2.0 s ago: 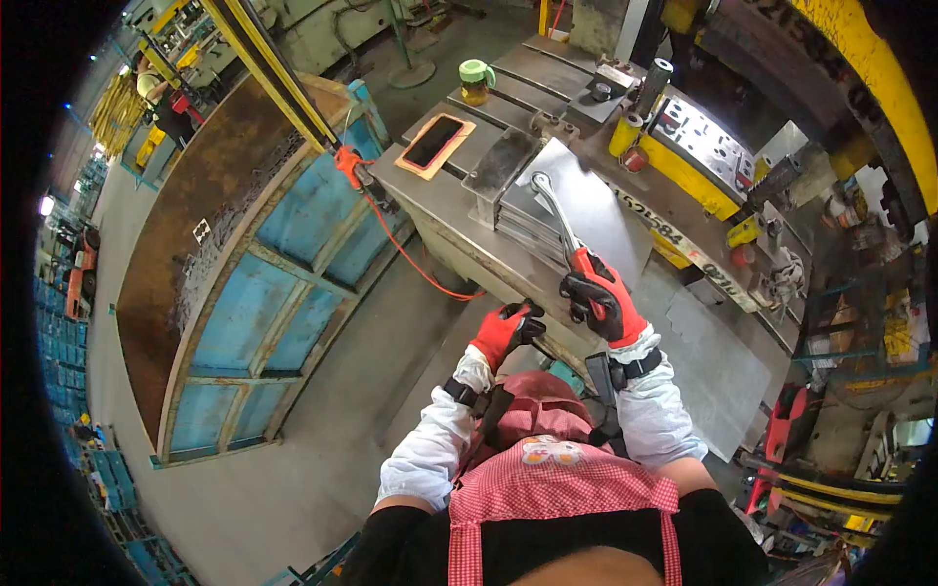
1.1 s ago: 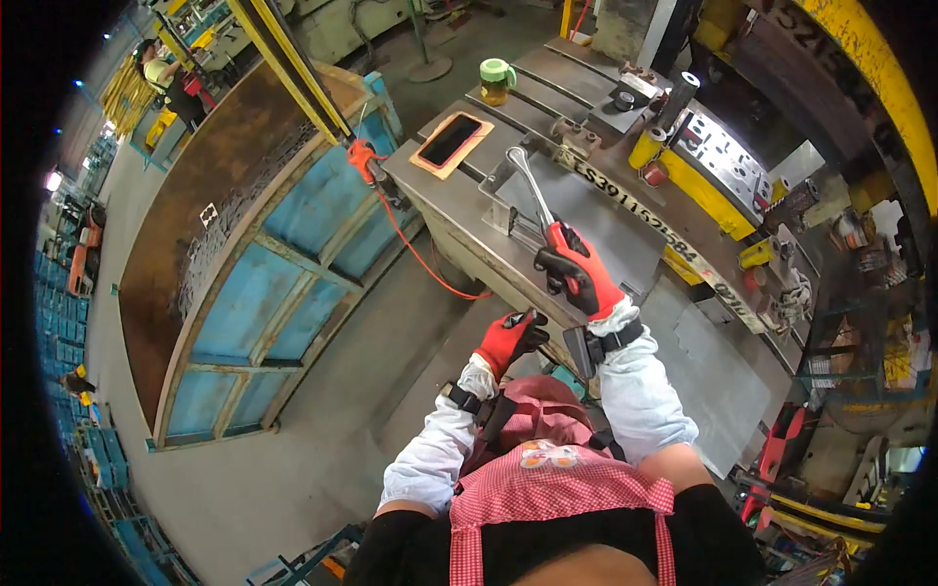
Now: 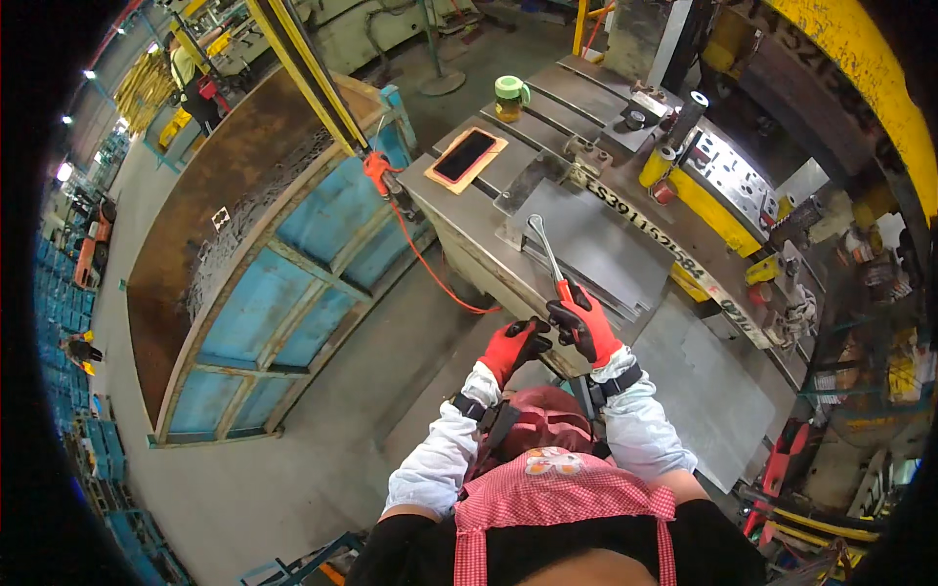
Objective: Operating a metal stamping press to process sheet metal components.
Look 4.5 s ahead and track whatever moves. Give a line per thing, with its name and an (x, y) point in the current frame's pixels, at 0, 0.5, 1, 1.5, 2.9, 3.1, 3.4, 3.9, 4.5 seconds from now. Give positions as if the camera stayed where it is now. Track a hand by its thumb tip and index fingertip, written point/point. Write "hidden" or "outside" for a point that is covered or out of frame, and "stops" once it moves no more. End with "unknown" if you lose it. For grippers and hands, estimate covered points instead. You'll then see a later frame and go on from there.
red-handled metal pickup tool: (557, 274) (581, 233) (544, 271) (544, 266) (544, 271) (539, 271) (577, 219) (545, 262) (549, 276)
left hand: (533, 321)/(542, 324) (534, 313)/(545, 319) (531, 322)/(539, 324) (533, 323)/(541, 327) (519, 311)/(526, 313) (510, 313)/(522, 317) (521, 300)/(531, 306) (517, 300)/(524, 302) (507, 283)/(521, 288)
right hand: (556, 306)/(557, 293) (578, 284)/(582, 245) (545, 307)/(548, 283) (537, 300)/(545, 274) (556, 276)/(538, 285) (551, 278)/(535, 290) (591, 225)/(559, 233) (545, 290)/(538, 288) (558, 286)/(545, 298)

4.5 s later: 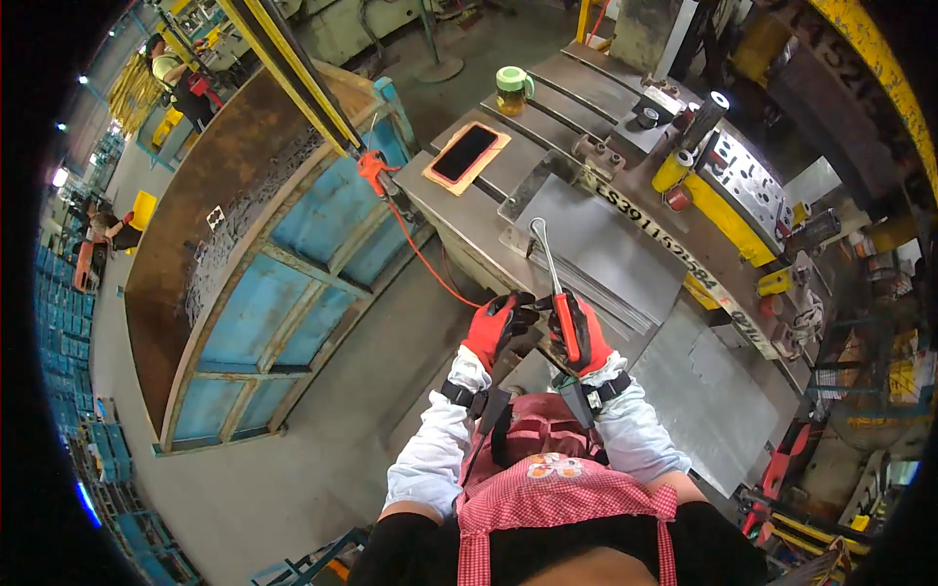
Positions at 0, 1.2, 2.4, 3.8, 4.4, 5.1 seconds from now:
red-handled metal pickup tool: (557, 287) (583, 287) hidden (662, 343) (669, 345) (673, 350)
left hand: (513, 294)/(527, 298) (532, 302)/(540, 307) (463, 356)/(466, 355) (551, 343)/(558, 347) (555, 350)/(562, 352) (559, 349)/(566, 352)
right hand: (567, 299)/(553, 311) (593, 297)/(572, 303) (528, 277)/(518, 271) (665, 359)/(647, 358) (676, 353)/(653, 354) (682, 353)/(659, 361)

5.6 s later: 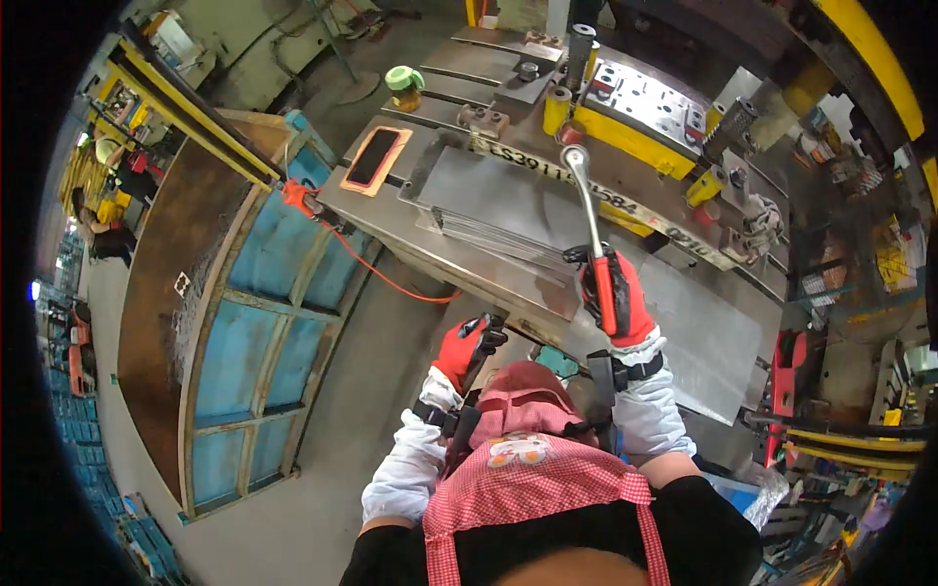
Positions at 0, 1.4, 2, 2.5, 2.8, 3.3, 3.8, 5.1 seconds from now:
red-handled metal pickup tool: (596, 242) (484, 190) (601, 300) (639, 317) (642, 323) (593, 329) (562, 332) (585, 322)
left hand: (484, 318)/(496, 320) (451, 347)/(462, 346) (437, 207)/(458, 203) (448, 204)/(430, 196) (486, 221)/(480, 170) (491, 199)/(479, 165) (500, 183)/(488, 150) (493, 254)/(482, 200)
right hand: (607, 251)/(575, 258) (498, 199)/(471, 212) (614, 310)/(588, 316) (650, 328)/(621, 327) (651, 335)/(626, 332) (595, 350)/(591, 346) (571, 350)/(565, 349) (592, 337)/(580, 343)

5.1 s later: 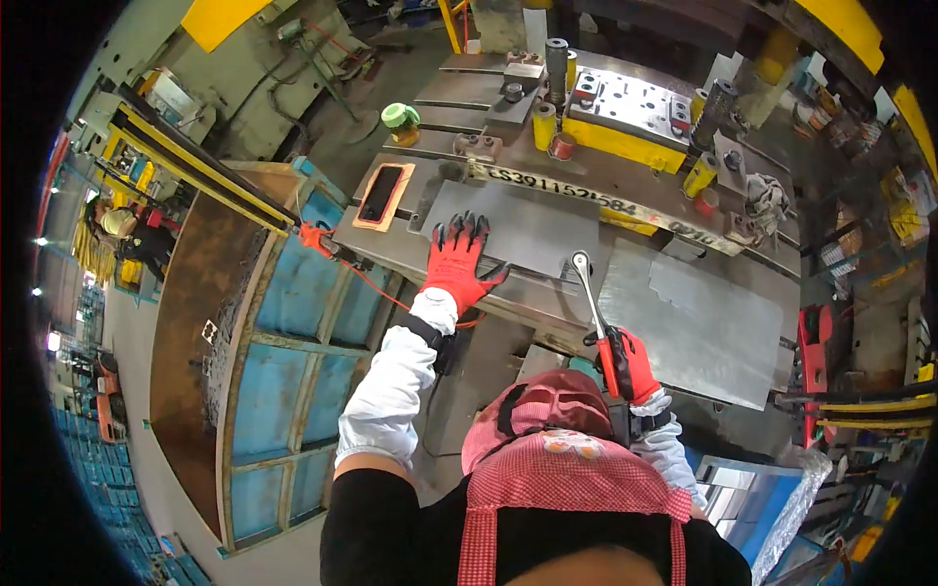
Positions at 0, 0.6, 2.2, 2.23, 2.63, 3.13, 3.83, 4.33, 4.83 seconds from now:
red-handled metal pickup tool: (599, 325) (616, 330) (604, 322) (603, 322) (602, 316) (607, 301) (604, 277) (598, 296) (599, 280)
rectangular steel sheet: (509, 227) (500, 232) (483, 183) (484, 185) (487, 217) (497, 231) stops
left hand: (504, 271)/(486, 221) (498, 266)/(511, 232) (454, 229)/(456, 195) (456, 231)/(458, 197) (471, 255)/(475, 212) (478, 269)/(488, 225) (486, 275)/(493, 231) (495, 278)/(496, 233) (495, 274)/(480, 233)
right hand: (607, 339)/(597, 346) (624, 341)/(611, 347) (618, 330)/(597, 337) (616, 331)/(598, 339) (610, 343)/(602, 330) (617, 337)/(602, 320) (599, 304)/(603, 275) (591, 317)/(596, 311) (594, 306)/(595, 278)

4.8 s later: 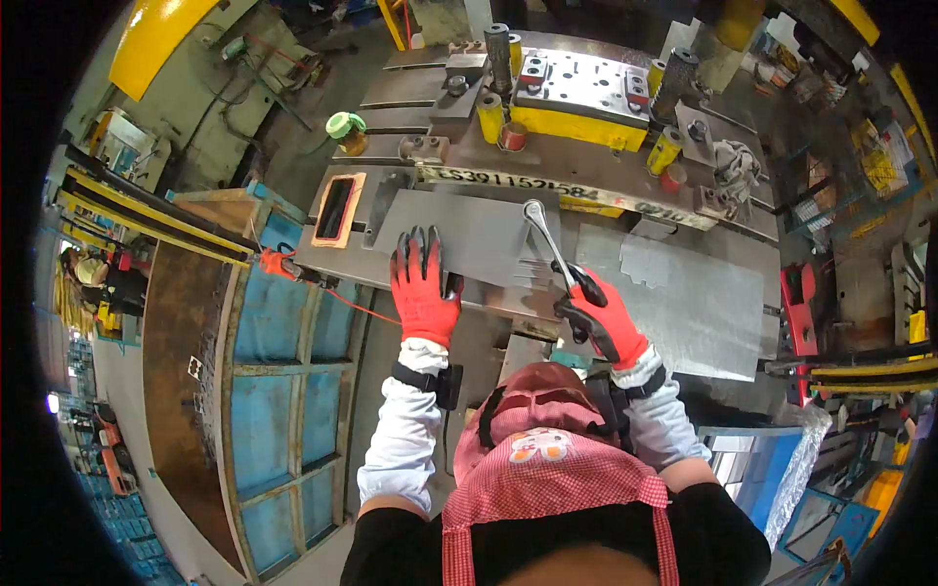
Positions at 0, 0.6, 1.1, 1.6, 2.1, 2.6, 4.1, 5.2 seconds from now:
red-handled metal pickup tool: (566, 274) (573, 246) (443, 280) (448, 287) (491, 299) (435, 275) (565, 289) (448, 284)
rectangular steel sheet: (454, 236) (456, 229) (456, 229) (456, 229) (456, 229) (456, 229) (475, 228) (472, 227)
left hand: (457, 278)/(435, 239) (458, 321)/(426, 291) (459, 351)/(427, 324) (461, 356)/(430, 332) (457, 346)/(430, 323) (477, 340)/(451, 313) (437, 241)/(446, 253) (414, 333)/(429, 325)
right hand: (564, 303)/(561, 271) (575, 283)/(572, 245) (452, 309)/(448, 282) (451, 307)/(444, 294) (498, 325)/(491, 304) (445, 291)/(443, 285) (572, 310)/(565, 312) (454, 305)/(447, 298)

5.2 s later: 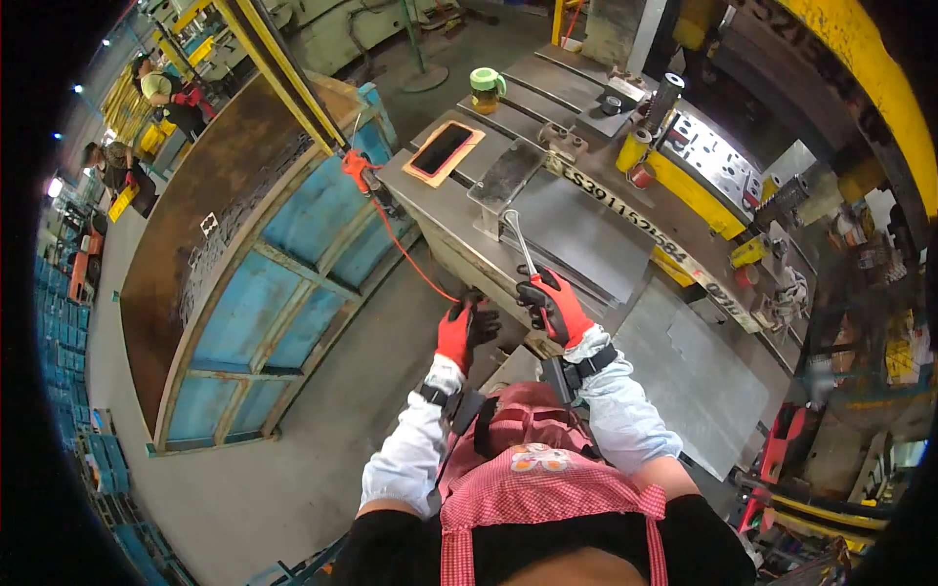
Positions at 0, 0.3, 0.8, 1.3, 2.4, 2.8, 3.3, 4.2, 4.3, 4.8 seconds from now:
red-handled metal pickup tool: (532, 271) (542, 242) (538, 276) (551, 258) (538, 273) (543, 255) (537, 273) (535, 266) (537, 266) (546, 267)
left hand: (467, 300)/(482, 300) (436, 344)/(448, 340) (446, 340)/(459, 336) (448, 345)/(461, 341) (452, 341)/(463, 335) (457, 340)/(468, 336) (448, 342)/(459, 338) (456, 347)/(464, 342) (453, 348)/(462, 343) (461, 345)/(469, 341)
right hand: (529, 292)/(523, 283) (536, 269)/(530, 246) (536, 292)/(531, 279) (555, 270)/(550, 277) (536, 289)/(531, 277) (540, 288)/(535, 279) (534, 292)/(529, 276) (535, 287)/(534, 290) stops

